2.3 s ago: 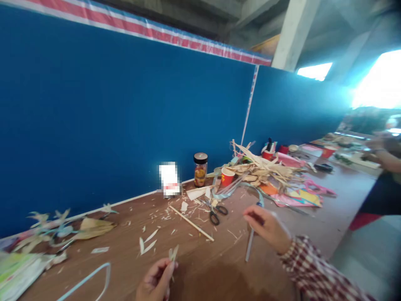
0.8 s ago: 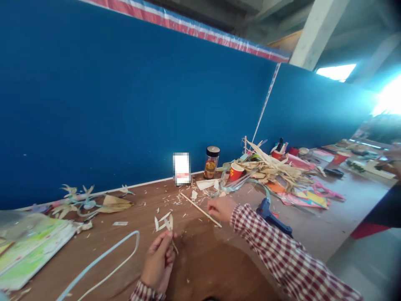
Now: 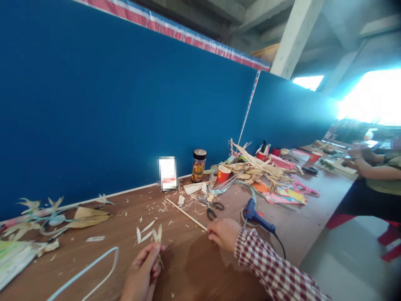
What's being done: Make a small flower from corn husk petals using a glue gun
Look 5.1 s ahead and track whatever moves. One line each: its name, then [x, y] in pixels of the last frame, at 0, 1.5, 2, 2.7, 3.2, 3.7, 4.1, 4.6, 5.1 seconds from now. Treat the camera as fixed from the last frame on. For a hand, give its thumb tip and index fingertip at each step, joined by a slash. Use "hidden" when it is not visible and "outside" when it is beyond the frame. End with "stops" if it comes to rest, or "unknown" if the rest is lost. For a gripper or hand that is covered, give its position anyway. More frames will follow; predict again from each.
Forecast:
small corn husk flower on a stem: [157, 237] [158, 238] [161, 239] [171, 228] [179, 216] [176, 222] [172, 228] [169, 235] [167, 238]
left hand: [161, 244]/[162, 244] [161, 244]/[162, 246] [163, 245]/[166, 250] [172, 250]/[172, 253] [171, 258]/[175, 261] [171, 254]/[173, 255] [168, 250]/[170, 251] [165, 247]/[166, 249] [164, 248]/[166, 248]
right hand: [211, 237]/[211, 234] [177, 239]/[175, 232] [160, 235]/[161, 242] [171, 223]/[173, 231] [180, 212]/[181, 220] [177, 215]/[177, 223] [172, 222]/[173, 230] [170, 228]/[171, 236] [168, 231]/[169, 239]

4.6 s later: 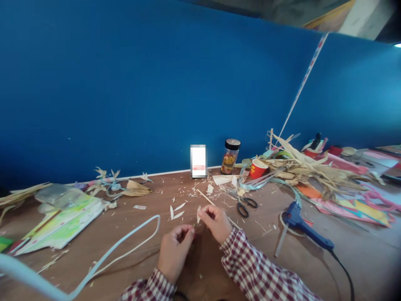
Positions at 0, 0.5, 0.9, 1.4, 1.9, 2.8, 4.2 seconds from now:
right hand: [200, 211]/[200, 219] [198, 213]/[199, 221] [197, 214]/[197, 221] [196, 216]/[195, 223] [195, 217]/[195, 224] [195, 217]/[192, 222] [195, 217]/[196, 225]

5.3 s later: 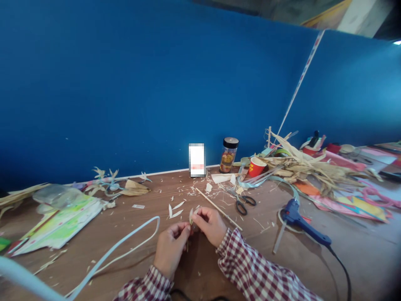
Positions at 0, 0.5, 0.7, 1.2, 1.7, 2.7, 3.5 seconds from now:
small corn husk flower on a stem: [192, 217] [192, 217] [192, 217] [199, 207] [202, 205] [197, 211] [193, 213]
left hand: [190, 224]/[192, 227] [190, 225]/[191, 227] [191, 225]/[191, 227] [192, 228]/[193, 229] [188, 232]/[190, 232] [197, 216]/[197, 209] [195, 217]/[194, 219]
right hand: [193, 216]/[194, 223] [194, 217]/[195, 223] [194, 217]/[194, 223] [202, 206]/[200, 213] [204, 204]/[204, 212] [200, 209]/[198, 214] [197, 212]/[195, 216]

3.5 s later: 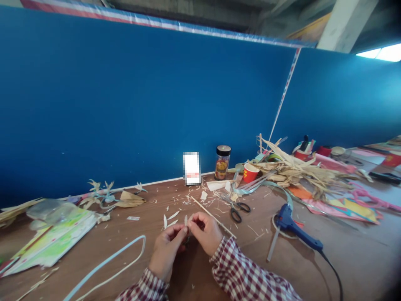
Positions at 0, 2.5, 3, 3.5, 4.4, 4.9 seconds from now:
small corn husk flower on a stem: [187, 223] hidden hidden [184, 223] [185, 224] [177, 217]
blue hot glue gun: hidden [311, 208] [334, 201] [279, 203] [286, 210] [217, 212]
right hand: [191, 222]/[189, 226] [321, 227]/[321, 217] [337, 224]/[351, 214] [293, 218]/[288, 214] [296, 226]/[295, 220] [215, 227]/[211, 222]

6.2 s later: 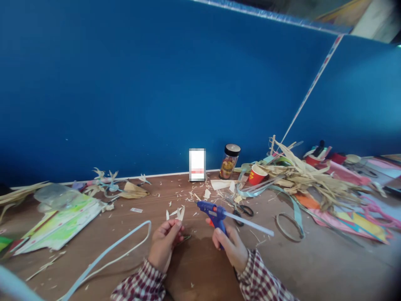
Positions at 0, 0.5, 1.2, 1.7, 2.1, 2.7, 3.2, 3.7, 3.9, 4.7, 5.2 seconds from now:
small corn husk flower on a stem: [180, 217] [181, 219] [182, 217] [203, 236] [210, 241] [208, 246] [207, 245] [208, 245] [207, 245] [178, 217] [182, 217]
blue hot glue gun: [215, 214] [216, 225] [209, 231] [224, 214] [225, 215] [226, 216] [227, 216] [227, 215] [226, 216] [214, 230] [210, 232]
left hand: [181, 222]/[181, 224] [182, 223]/[182, 227] [183, 223]/[183, 224] [199, 239]/[200, 242] [208, 249]/[208, 255] [207, 248]/[206, 252] [207, 247]/[205, 252] [209, 248]/[206, 252] [208, 248]/[205, 253] [180, 224]/[180, 226] [182, 225]/[184, 228]
right hand: [216, 229]/[209, 222] [221, 234]/[209, 234] [215, 244]/[206, 243] [211, 244]/[219, 240] [209, 244]/[212, 235] [209, 240]/[214, 237] [209, 238]/[213, 238] [209, 238]/[211, 232] [209, 240]/[210, 230] [221, 239]/[207, 241] [217, 241]/[206, 244]

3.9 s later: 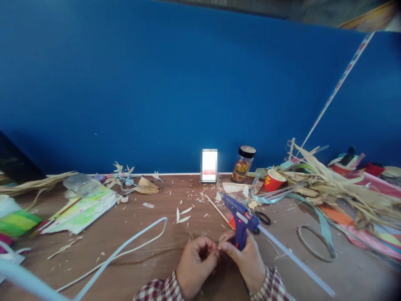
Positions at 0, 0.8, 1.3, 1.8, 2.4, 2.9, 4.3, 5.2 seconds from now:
small corn husk flower on a stem: [220, 247] [190, 214] [194, 215] stops
blue hot glue gun: [241, 217] [227, 231] [223, 233] stops
left hand: [221, 250]/[218, 256] [191, 221]/[192, 224] [194, 222]/[195, 226] stops
right hand: [222, 241]/[223, 232] [236, 241]/[219, 244] [232, 242]/[219, 246] [231, 244]/[220, 249] [231, 243]/[221, 249] [231, 244]/[221, 251] stops

